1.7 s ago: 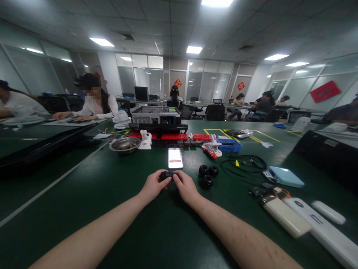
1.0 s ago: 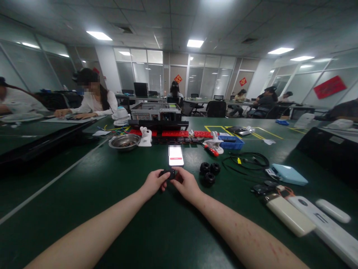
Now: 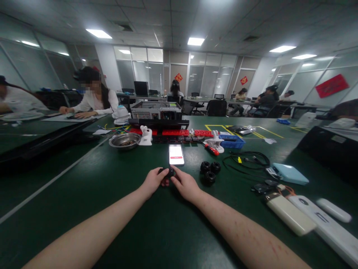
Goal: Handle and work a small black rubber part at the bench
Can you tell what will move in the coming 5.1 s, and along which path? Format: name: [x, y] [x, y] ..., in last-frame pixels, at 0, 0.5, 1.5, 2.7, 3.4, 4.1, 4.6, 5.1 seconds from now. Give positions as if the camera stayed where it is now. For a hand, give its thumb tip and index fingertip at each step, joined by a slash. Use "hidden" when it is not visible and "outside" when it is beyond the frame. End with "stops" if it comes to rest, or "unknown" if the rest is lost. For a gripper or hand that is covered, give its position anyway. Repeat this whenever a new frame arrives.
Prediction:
left hand: [170, 169]/[170, 174] [174, 176]/[173, 171] [172, 174]/[172, 169] [170, 171]/[171, 174] [169, 169]/[170, 174] [173, 175]/[173, 168] [173, 175]/[173, 170] [173, 172]/[173, 173]
right hand: [172, 179]/[170, 166] [176, 171]/[175, 175] [175, 172]/[174, 173] [172, 179]/[172, 170] [174, 177]/[171, 168] [175, 172]/[173, 173] [174, 174]/[173, 167] [174, 173]/[173, 170]

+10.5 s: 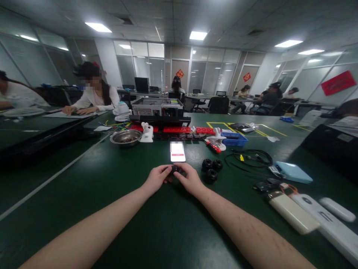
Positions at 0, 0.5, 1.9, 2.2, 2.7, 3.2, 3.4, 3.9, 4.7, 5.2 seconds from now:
left hand: [172, 167]/[174, 167] [175, 173]/[175, 164] [175, 175]/[175, 166] [172, 168]/[174, 169] [176, 177]/[176, 166] [171, 167]/[174, 168] [174, 173]/[175, 165] [170, 164]/[174, 169] [171, 165]/[174, 165] [174, 171]/[173, 166]
right hand: [175, 173]/[173, 166] [177, 176]/[176, 161] [177, 170]/[176, 171] [175, 177]/[175, 166] [178, 168]/[178, 175] [175, 176]/[174, 162] [178, 169]/[176, 169] [175, 176]/[173, 168] [175, 173]/[174, 167] [178, 169]/[177, 173]

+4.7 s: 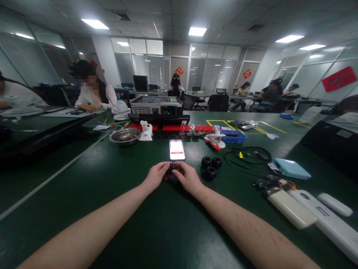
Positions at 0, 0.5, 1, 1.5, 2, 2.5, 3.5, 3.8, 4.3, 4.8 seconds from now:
left hand: [169, 163]/[173, 163] [173, 169]/[172, 164] [167, 160]/[172, 164] [174, 170]/[173, 162] [172, 166]/[173, 165] [174, 173]/[174, 163] [173, 174]/[174, 163] [172, 167]/[173, 163] [173, 171]/[172, 163] [171, 165]/[172, 164]
right hand: [174, 171]/[173, 165] [176, 166]/[176, 170] [175, 172]/[172, 161] [177, 165]/[175, 162] [174, 173]/[173, 165] [177, 165]/[177, 173] [175, 168]/[175, 172] [175, 171]/[173, 164] [177, 167]/[177, 160] [174, 172]/[173, 165]

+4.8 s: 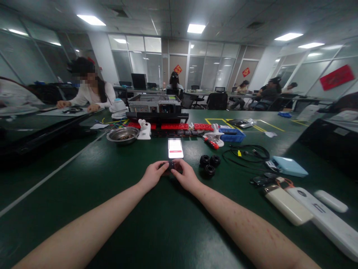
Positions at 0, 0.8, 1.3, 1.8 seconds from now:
right hand: [173, 170]/[171, 163] [174, 165]/[173, 169] [171, 174]/[171, 161] [174, 165]/[173, 172]

